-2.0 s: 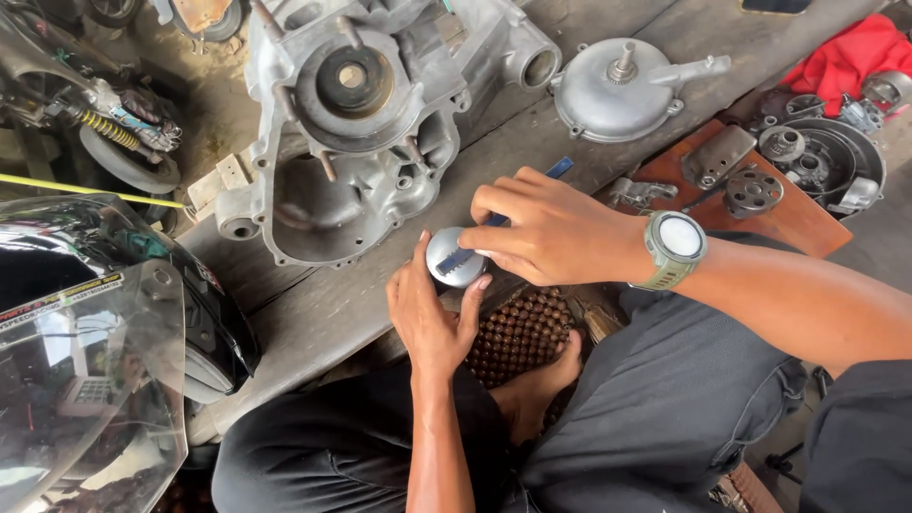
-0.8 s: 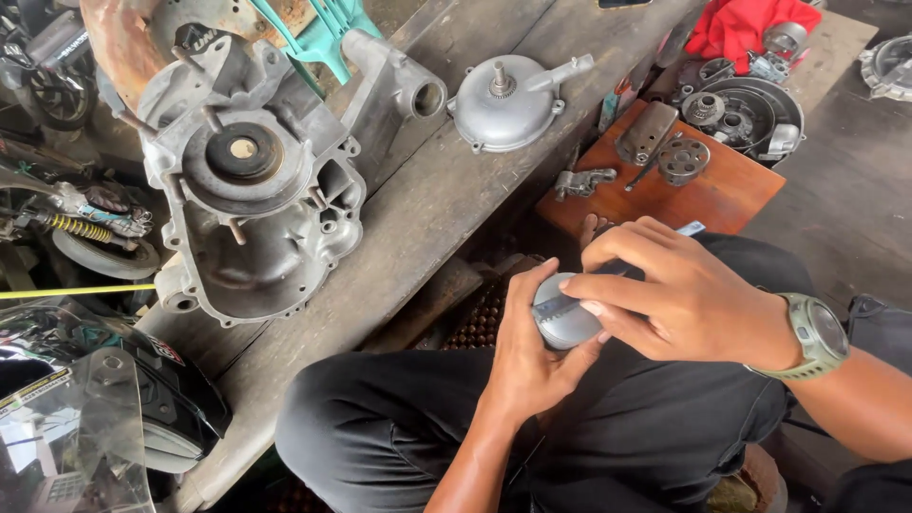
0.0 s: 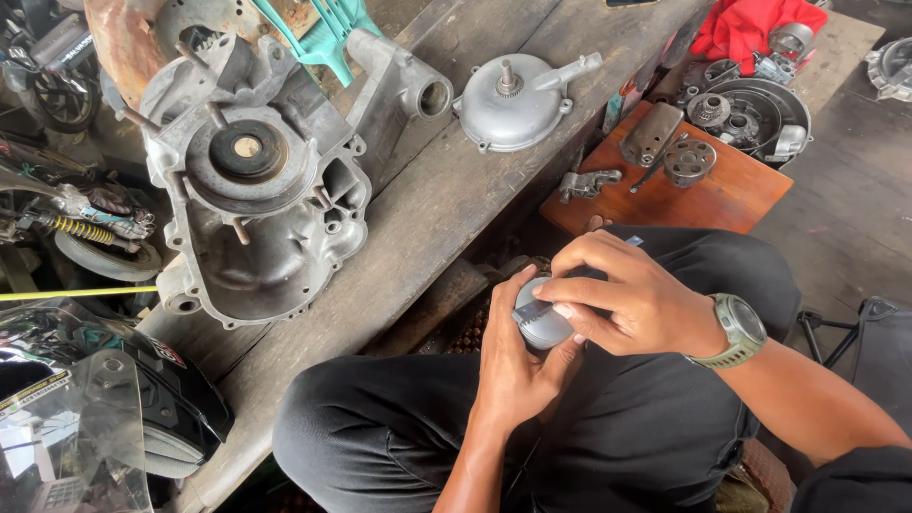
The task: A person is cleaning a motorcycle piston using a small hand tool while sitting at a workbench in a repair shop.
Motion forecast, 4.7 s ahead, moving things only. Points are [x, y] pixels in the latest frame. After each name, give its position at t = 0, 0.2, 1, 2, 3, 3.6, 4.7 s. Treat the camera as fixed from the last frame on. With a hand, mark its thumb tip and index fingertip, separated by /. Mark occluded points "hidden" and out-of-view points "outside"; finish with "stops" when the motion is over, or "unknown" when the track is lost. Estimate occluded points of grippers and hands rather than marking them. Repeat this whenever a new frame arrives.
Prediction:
silver metal piston: [544, 313] [538, 314] [529, 317] [545, 320] [851, 141] [828, 31] outside
thin blue scraper blade: [577, 278] [570, 277] [562, 277] [594, 286] [873, 127] [864, 12] outside
left hand: [582, 336]/[532, 268] [576, 335]/[524, 268] [566, 335]/[514, 273] [585, 343]/[533, 273] [829, 183]/[851, 103] outside outside
right hand: [565, 303]/[545, 294] [559, 301]/[539, 295] [552, 299]/[533, 294] [576, 316]/[555, 301] [830, 157]/[858, 121] [826, 27]/[854, 15] outside

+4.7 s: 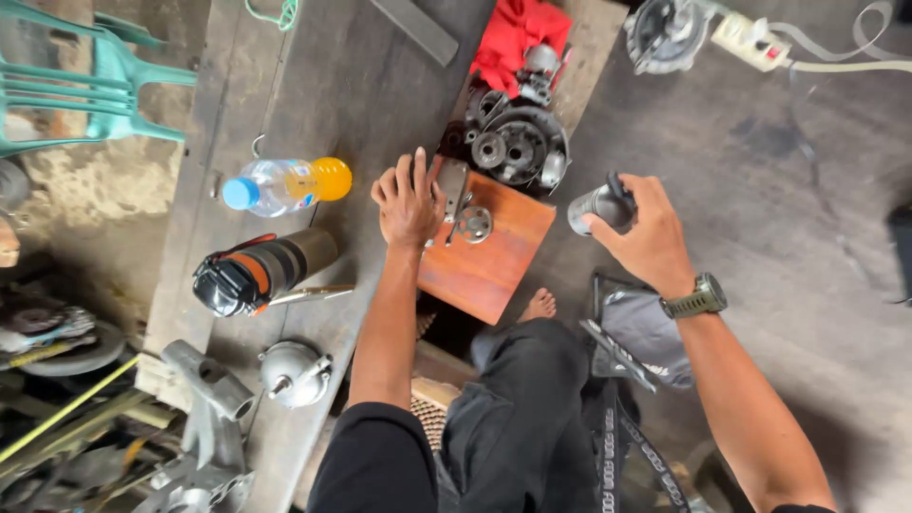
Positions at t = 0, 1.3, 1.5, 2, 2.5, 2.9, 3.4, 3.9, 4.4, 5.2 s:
silver metal piston: [598, 211] [673, 15] [692, 3] [623, 51] [649, 61] [679, 73] [678, 76] [665, 80] [664, 74] [674, 59]
thin blue scraper blade: [617, 188] outside outside [623, 23] [658, 42] [683, 37] [682, 49] [667, 46] [669, 46] [689, 17]
left hand: [429, 185]/[419, 153] [711, 33]/outside [722, 17]/outside [653, 39]/[604, 44] [677, 55]/[626, 48] [700, 69]/[649, 62] [694, 74]/[668, 65] [684, 78]/[662, 70] [681, 75]/[664, 64] [690, 66]/[677, 51]
right hand: [589, 219]/[620, 183] [683, 46]/outside [706, 23]/outside [629, 28]/[617, 25] [657, 43]/[650, 49] [681, 50]/[677, 56] [685, 53]/[674, 56] [669, 55]/[658, 54] [674, 53]/[657, 52] outside

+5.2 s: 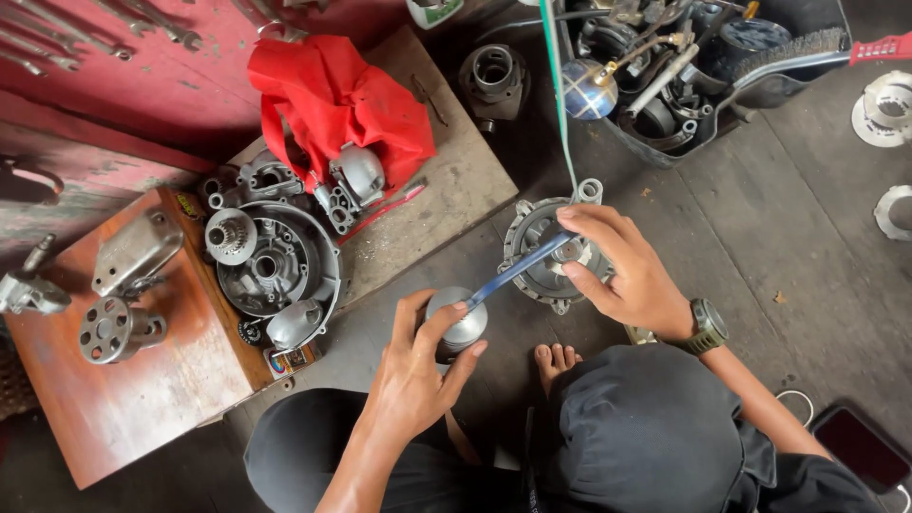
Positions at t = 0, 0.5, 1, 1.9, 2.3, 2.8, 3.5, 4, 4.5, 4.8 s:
silver metal piston: [456, 319] [439, 301] [420, 297] [421, 288] [420, 290] [422, 292] [425, 294] [423, 296] [417, 296] [415, 296]
thin blue scraper blade: [516, 269] [478, 225] [440, 210] stops
left hand: [478, 347]/[463, 310] [461, 323]/[422, 289] [438, 313]/[389, 280] [434, 306]/[384, 274] [434, 307]/[384, 274] [435, 310]/[385, 276] [438, 313]/[392, 278] [436, 315]/[387, 280] stops
right hand: [566, 267]/[563, 217] [582, 256]/[572, 233] [634, 167]/[646, 142] [641, 178]/[644, 149] stops

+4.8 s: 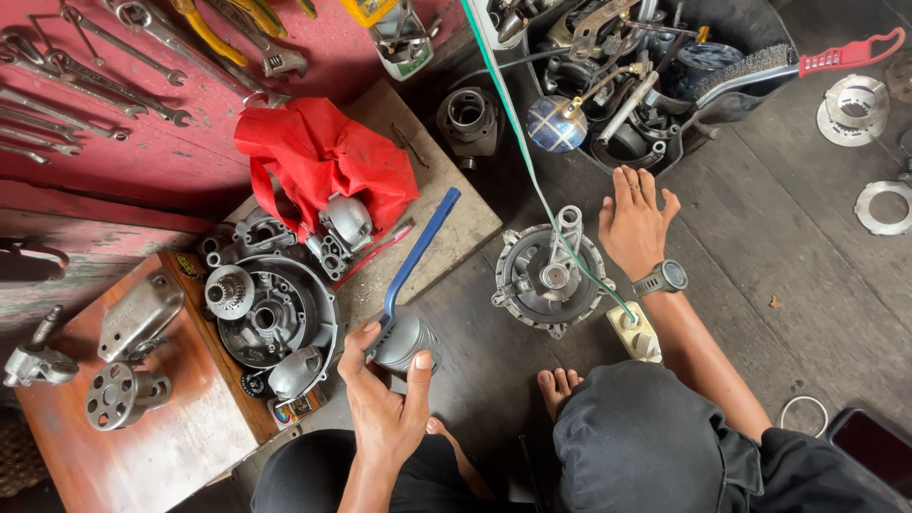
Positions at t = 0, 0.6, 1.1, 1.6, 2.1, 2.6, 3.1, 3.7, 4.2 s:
silver metal piston: [402, 341] [403, 339] [401, 346] [433, 352] [426, 359] [409, 371] [410, 375] [410, 367] [230, 400]
thin blue scraper blade: [418, 251] [421, 252] [422, 257] [461, 279] [451, 282] [431, 281] [436, 281] [441, 272] [289, 204]
left hand: [421, 360]/[371, 329] [424, 356]/[379, 325] [423, 360]/[388, 322] [449, 373]/[425, 326] [442, 384]/[421, 329] [427, 393]/[395, 340] [430, 391]/[392, 346] [432, 387]/[398, 341] [253, 443]/[220, 342]
right hand: [614, 200]/[617, 173] [613, 201]/[616, 174] [611, 201]/[618, 173] [608, 198]/[613, 169] [607, 197]/[611, 169] [605, 199]/[612, 168] [605, 202]/[613, 170] [606, 203]/[616, 169] [624, 84]/outside

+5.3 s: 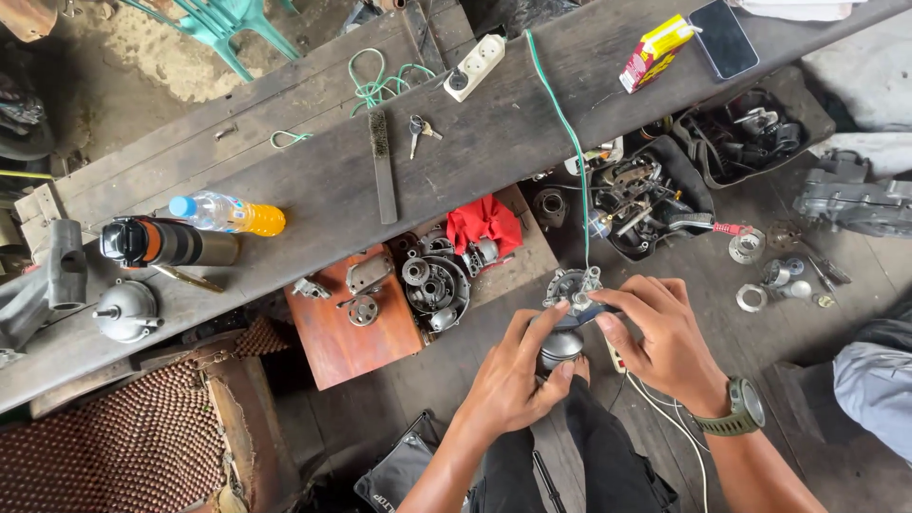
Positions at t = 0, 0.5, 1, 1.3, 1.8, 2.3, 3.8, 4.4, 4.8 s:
silver metal piston: [560, 348] [553, 358] [528, 386] [521, 392] [538, 356] [568, 324] [553, 323] [557, 318] [557, 316]
thin blue scraper blade: [581, 315] [576, 327] [554, 362] [544, 369] [554, 338] [578, 313] [570, 315] stops
left hand: [571, 364]/[565, 306] [563, 375]/[558, 322] [534, 404]/[534, 358] [526, 405]/[529, 363] [543, 369]/[540, 338] [574, 333]/[566, 308] [559, 335]/[554, 317] stops
right hand: [603, 317]/[591, 299] [594, 328]/[584, 308] [560, 362]/[556, 352] [553, 366]/[552, 360] [557, 331]/[556, 335] [586, 307]/[584, 310] [573, 320]/[566, 305] stops

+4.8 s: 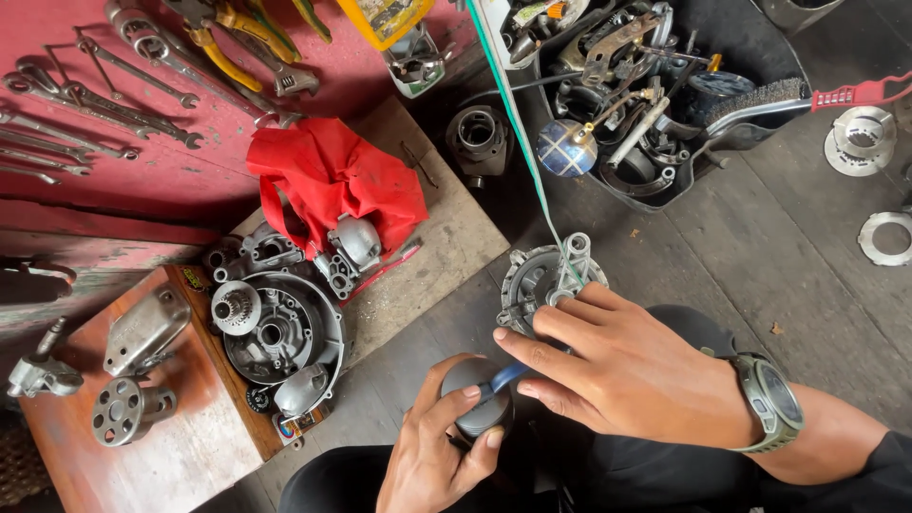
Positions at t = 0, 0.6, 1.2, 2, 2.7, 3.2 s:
silver metal piston: [476, 396] [480, 414] [468, 389] [480, 384] [445, 386] [343, 395]
thin blue scraper blade: [516, 372] [528, 394] [506, 346] [533, 384] [524, 367] [449, 342]
left hand: [497, 431]/[478, 389] [502, 446]/[482, 405] [478, 439]/[474, 386] [489, 417]/[495, 381] [459, 425]/[449, 384] [370, 433]/[334, 395]
right hand: [522, 388]/[502, 338] [529, 412]/[507, 355] [538, 371]/[513, 332] [551, 401]/[520, 368] [580, 377]/[547, 332] [637, 299]/[629, 275]

